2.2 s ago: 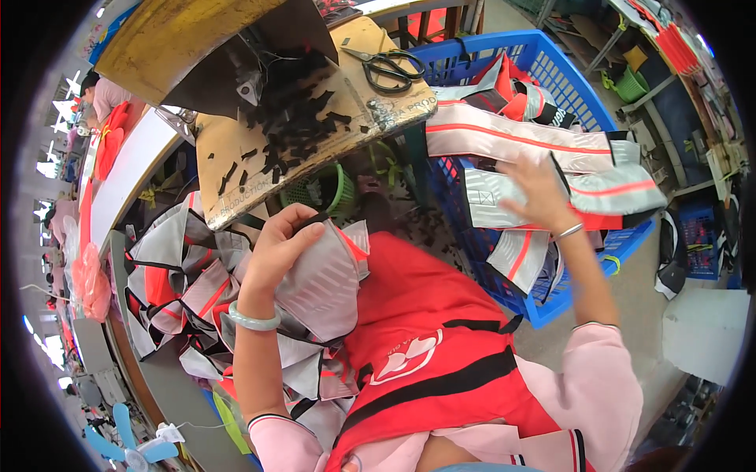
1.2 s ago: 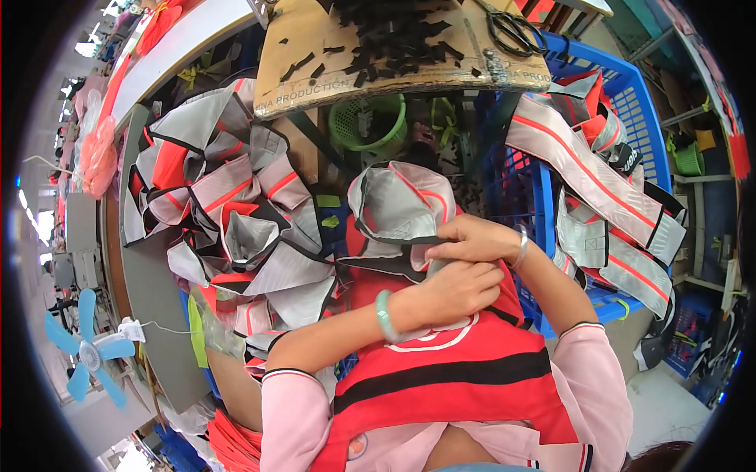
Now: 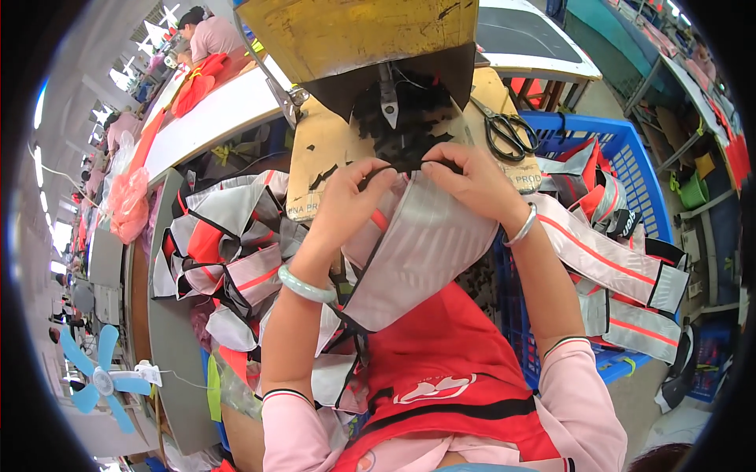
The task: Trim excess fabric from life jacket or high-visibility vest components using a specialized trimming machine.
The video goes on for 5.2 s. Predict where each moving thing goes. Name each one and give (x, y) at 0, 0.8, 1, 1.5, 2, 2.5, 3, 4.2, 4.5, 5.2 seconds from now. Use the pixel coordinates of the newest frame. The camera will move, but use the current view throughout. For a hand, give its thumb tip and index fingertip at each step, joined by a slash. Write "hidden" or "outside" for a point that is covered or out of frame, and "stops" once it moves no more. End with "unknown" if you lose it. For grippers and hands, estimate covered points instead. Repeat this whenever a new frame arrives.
grey, orange and black reflective vest: (408, 250) (398, 225) (397, 221) (396, 255) (396, 259) (391, 249) (393, 246) (425, 286) (423, 292) (399, 247)
left hand: (389, 177)/(389, 176) (375, 139)/(379, 141) (375, 132)/(380, 135) (386, 165)/(386, 161) (397, 170)/(395, 166) (391, 156)/(388, 154) (382, 136)/(383, 136) (409, 265)/(407, 231) (406, 261)/(406, 246) (375, 162)/(366, 167)
right hand: (430, 169)/(431, 167) (407, 136)/(407, 142) (409, 131)/(407, 136) (447, 160)/(435, 172) (419, 159)/(420, 162) (407, 144)/(410, 148) (402, 125)/(402, 131) (446, 240)/(447, 235) (459, 232)/(459, 225) (425, 141)/(430, 143)

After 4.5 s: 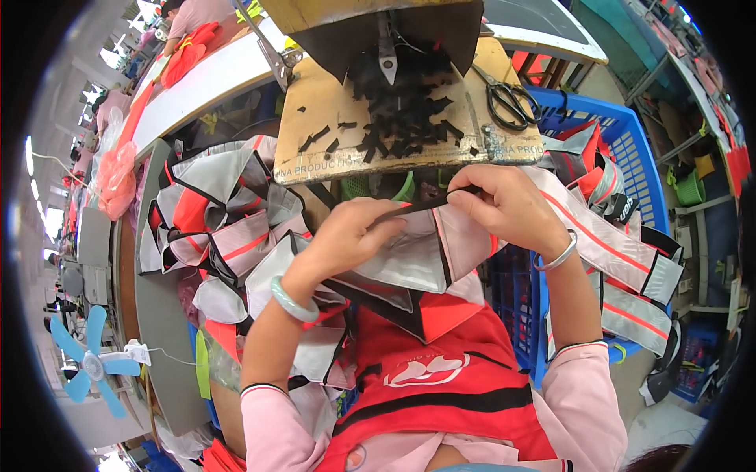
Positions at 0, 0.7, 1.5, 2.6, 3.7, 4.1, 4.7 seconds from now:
grey, orange and black reflective vest: (416, 262) (390, 213) (386, 205) (440, 259) (395, 199) (394, 194) (405, 218)
left hand: (398, 228)/(398, 212) (367, 121)/(357, 128) (358, 105)/(355, 113) (416, 209)/(417, 199) (363, 110)/(361, 117) (362, 101)/(355, 111) (361, 154)/(354, 157)
right hand: (457, 198)/(457, 191) (422, 100)/(427, 104) (411, 84)/(413, 91) (437, 202)/(442, 196) (416, 100)/(424, 99) (414, 91)/(420, 91) (457, 169)/(461, 166)

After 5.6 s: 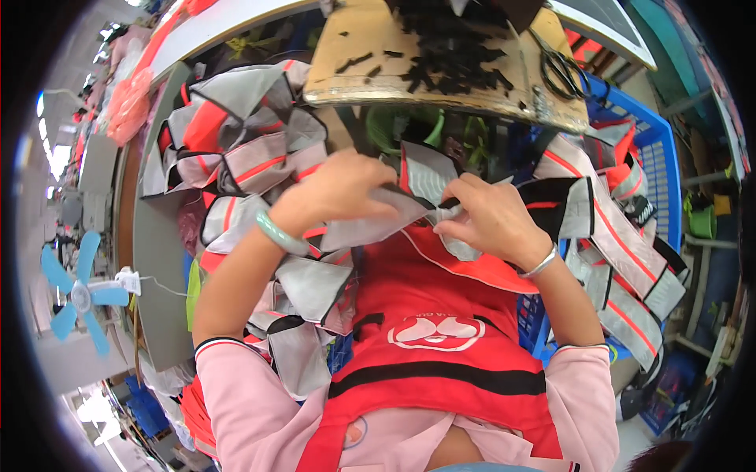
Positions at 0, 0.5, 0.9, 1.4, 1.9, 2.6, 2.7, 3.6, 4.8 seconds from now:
grey, orange and black reflective vest: (472, 230) (412, 247) (412, 286) (446, 277) (487, 229) (486, 242) (488, 244) (535, 193) (525, 138)
grey, orange and black vest with white lettering: (313, 277) (313, 277) (313, 277) (313, 277) (325, 264) (339, 265) (337, 268) (352, 198) (370, 143)
left hand: (401, 214)/(395, 194) (376, 228)/(367, 221) (399, 256)/(412, 225) (464, 281)/(473, 260) (486, 206)/(481, 187) (437, 222)/(434, 212) (439, 222)/(436, 212) (442, 129)/(437, 114) (423, 41)/(416, 43)
right hand: (444, 232)/(454, 203) (409, 218)/(399, 186) (438, 251)/(427, 254) (460, 243)/(452, 228) (468, 237)/(479, 231) (489, 221)/(490, 214) (492, 219)/(492, 212) (527, 124)/(516, 113) (491, 44)/(493, 43)

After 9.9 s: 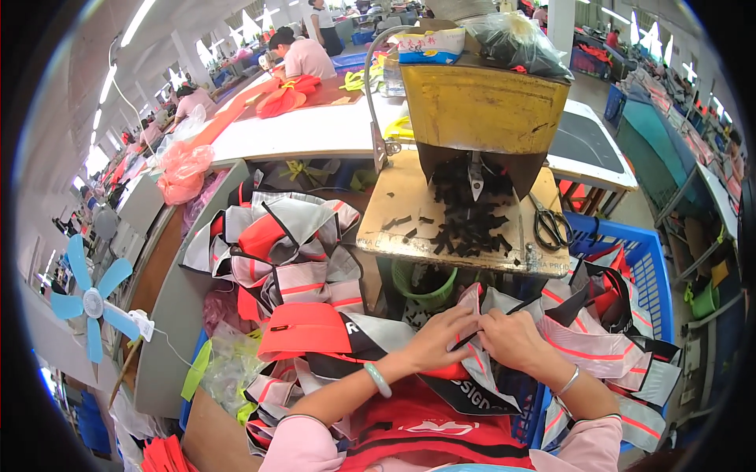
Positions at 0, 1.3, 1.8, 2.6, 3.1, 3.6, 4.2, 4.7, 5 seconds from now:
grey, orange and black vest with white lettering: (402, 345) (440, 327) (457, 306) (454, 286) (419, 301) (443, 351) (464, 369) (452, 374) (451, 365)
left hand: (473, 344)/(479, 318) (448, 253)/(448, 251) (455, 214)/(449, 217) (452, 203)/(448, 203) (438, 226)/(439, 230) (463, 318)/(472, 308) (449, 351)/(442, 344) (462, 354)/(458, 353) (454, 349)/(456, 327)
right hand: (483, 335)/(486, 327) (486, 255)/(488, 249) (485, 219)/(485, 220) (483, 203)/(483, 205) (497, 245)/(495, 243) (475, 325)/(482, 318) (506, 347)/(510, 347) (483, 360)/(481, 346) (495, 334)/(498, 331)

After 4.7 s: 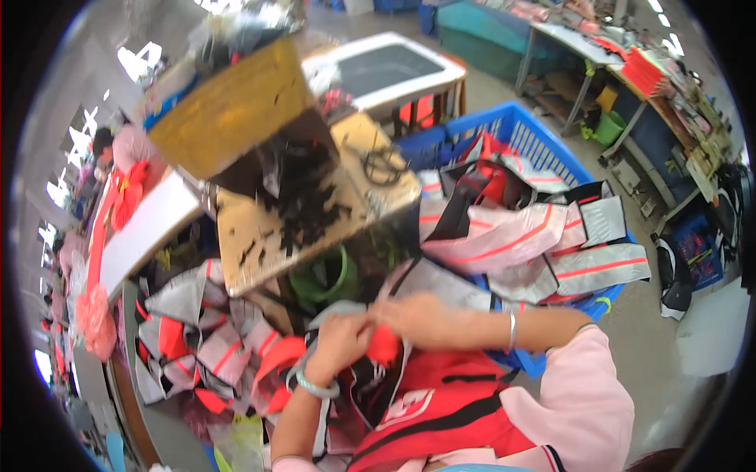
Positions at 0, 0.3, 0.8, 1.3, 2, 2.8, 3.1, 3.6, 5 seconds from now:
grey, orange and black vest with white lettering: (378, 348) (367, 343) (367, 343) (353, 341) (320, 307) (311, 281) (304, 277) (303, 276) (385, 328)
left hand: (374, 325)/(372, 326) (360, 327)/(349, 307) (352, 328)/(344, 312) (343, 352)/(338, 342) (299, 263)/(289, 254) (280, 210)/(283, 211) (275, 203)/(279, 204) (274, 200)/(279, 204) (384, 305)/(366, 308)
right hand: (395, 320)/(383, 309) (384, 292)/(387, 287) (378, 293)/(384, 283) (367, 300)/(370, 292) (327, 232)/(335, 227) (303, 190)/(316, 196) (298, 184)/(313, 190) (298, 182)/(312, 187) (367, 357)/(350, 338)

